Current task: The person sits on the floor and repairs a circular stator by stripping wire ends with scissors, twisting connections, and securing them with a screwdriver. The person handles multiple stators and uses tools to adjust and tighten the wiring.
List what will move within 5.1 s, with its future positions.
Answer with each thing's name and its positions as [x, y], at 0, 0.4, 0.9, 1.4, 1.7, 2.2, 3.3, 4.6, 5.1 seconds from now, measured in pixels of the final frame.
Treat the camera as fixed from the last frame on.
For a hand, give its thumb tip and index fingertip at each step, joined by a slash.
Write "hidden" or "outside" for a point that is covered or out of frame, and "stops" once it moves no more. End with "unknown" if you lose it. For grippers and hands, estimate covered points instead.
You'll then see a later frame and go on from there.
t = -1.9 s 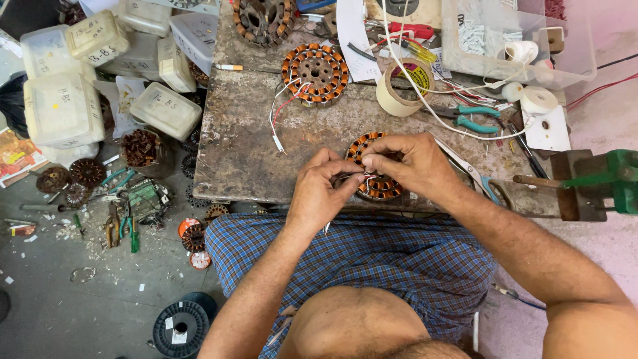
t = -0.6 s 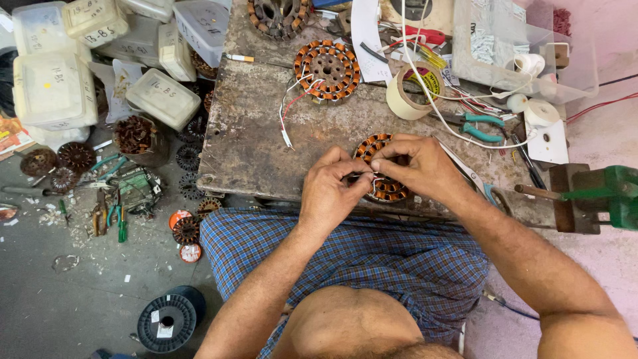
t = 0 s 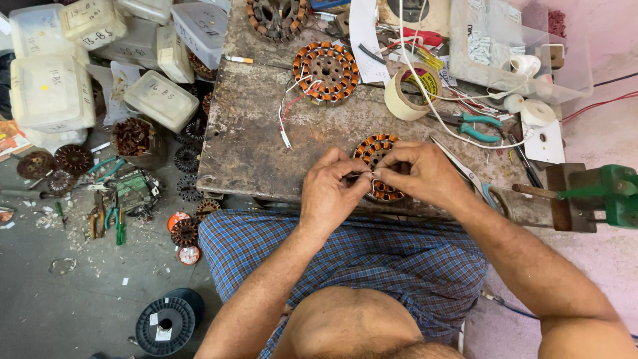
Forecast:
right hand: [378, 175]/[381, 168] [377, 168]/[379, 163] [379, 174]/[381, 166] [376, 173]/[379, 167] [381, 182]/[381, 175] [382, 184]/[383, 176] [384, 186]/[388, 178] [385, 166]/[386, 156] [481, 211]/[482, 191]

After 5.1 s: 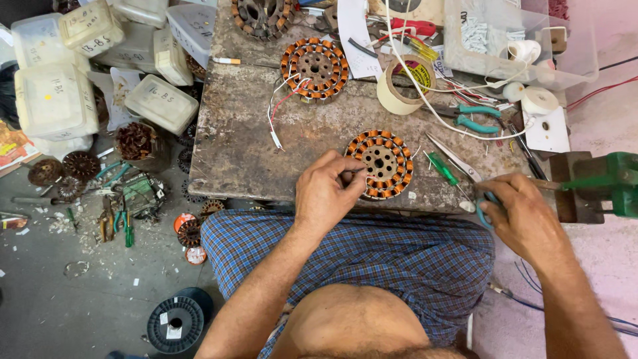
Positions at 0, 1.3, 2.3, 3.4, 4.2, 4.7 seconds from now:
blue-handled scissors: [474, 176] [443, 182] [442, 182] [480, 165] [484, 166] [473, 164]
cigarette: [227, 61] [227, 61] [227, 61] [227, 61] [240, 66] hidden
left hand: [361, 175]/[359, 169] [364, 174]/[362, 171] [371, 170]/[368, 167] [302, 128]/[300, 125] [242, 72]/[240, 63] [348, 335]/[343, 328]
right hand: [479, 206]/[479, 185] [480, 216]/[453, 180] [485, 212]/[453, 181] [499, 211]/[480, 164] [497, 210]/[480, 164] [493, 206]/[476, 166]

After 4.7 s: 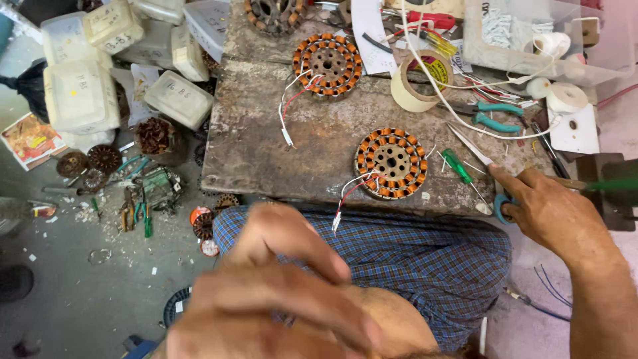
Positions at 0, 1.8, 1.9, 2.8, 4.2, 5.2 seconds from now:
cigarette: hidden hidden [384, 309] [249, 58] [238, 55] [238, 55]
right hand: [511, 211]/[494, 168] [512, 209]/[497, 166] [512, 209]/[498, 166] [516, 206]/[506, 161] [391, 175]/[394, 165] [392, 160]/[401, 179]

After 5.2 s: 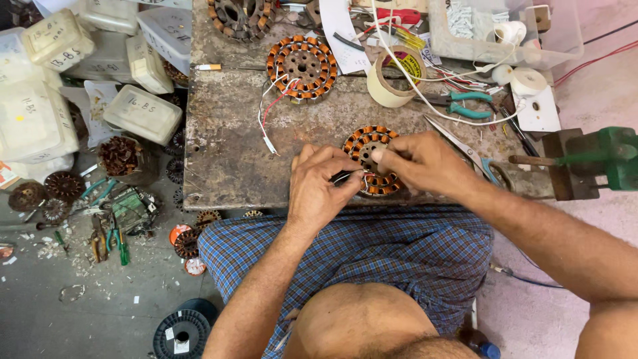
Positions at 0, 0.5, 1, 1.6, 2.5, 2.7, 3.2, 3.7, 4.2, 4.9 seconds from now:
copper-wound stator with red and white leads: [374, 161] [374, 161] [374, 161] [374, 161] [374, 161] [374, 161] [374, 161] [381, 158] [373, 155] [311, 57]
left hand: [362, 177]/[358, 170] [358, 178]/[356, 169] [361, 178]/[358, 170] [361, 179]/[358, 171] [362, 177]/[359, 170] [362, 178]/[360, 170] [363, 177]/[360, 170] [386, 205]/[360, 127] [382, 195]/[358, 119] [327, 94]/[286, 28]
right hand: [378, 157]/[388, 174] [379, 185]/[374, 166] [373, 177]/[369, 164] [374, 170]/[370, 172] [375, 170]/[378, 172] [380, 171]/[382, 163] [372, 171]/[374, 175] [415, 178]/[419, 157] [421, 171]/[430, 148] [415, 171]/[427, 146]

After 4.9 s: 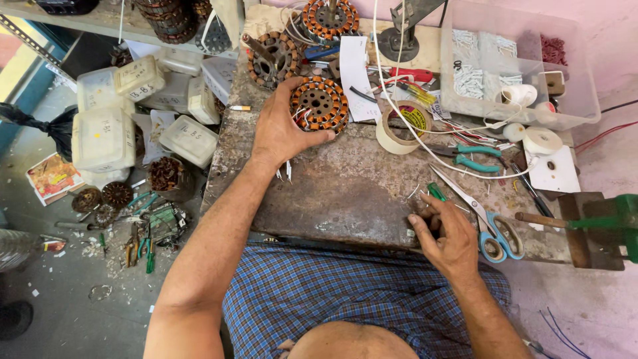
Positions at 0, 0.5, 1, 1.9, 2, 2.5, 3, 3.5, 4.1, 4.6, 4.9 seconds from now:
copper-wound stator with red and white leads: [318, 105] [316, 106] [344, 122] stops
copper-wound stator without leads: hidden hidden hidden [289, 154] [289, 154] [289, 154] [247, 158] [251, 234] [372, 219] [386, 222] [390, 221]
left hand: [329, 138]/[298, 80] [332, 141]/[301, 80] [332, 143]/[306, 69] [284, 184]/[276, 174] [288, 184]/[272, 169] [269, 124]/[218, 112] [273, 162]/[233, 138] [273, 250]/[230, 209] [355, 259]/[405, 192] [361, 272]/[407, 185] [373, 259]/[391, 178]
right hand: [412, 220]/[424, 196] [407, 218]/[419, 196] [413, 215]/[424, 193] [495, 283]/[515, 269] [499, 290]/[520, 278] [510, 316]/[535, 309] [510, 321]/[536, 316] [415, 282]/[435, 272] [388, 261]/[394, 237] [392, 253]/[404, 224] [388, 228]/[390, 214]

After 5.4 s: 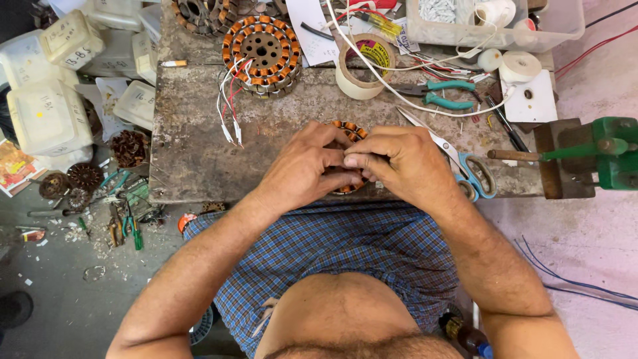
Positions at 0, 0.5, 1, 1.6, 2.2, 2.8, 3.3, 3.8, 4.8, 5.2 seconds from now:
green-handled screwdriver: [413, 148] [412, 150] [451, 125] [405, 143] [383, 147] [380, 151] [403, 149] [409, 148] [384, 159] [400, 152]
left hand: [354, 185]/[353, 167] [365, 161]/[363, 156] [342, 114]/[346, 108] [363, 156]/[361, 151] [362, 153]/[364, 146] [363, 151]/[365, 144] [371, 147]/[373, 142] stops
right hand: [353, 157]/[351, 153] [411, 162]/[417, 143] [431, 147]/[438, 127] [382, 159]/[407, 141] [371, 160]/[386, 146] [369, 161]/[387, 151] [378, 161]/[402, 146] [385, 160]/[409, 145] [371, 167]/[388, 156] [379, 163]/[398, 147]

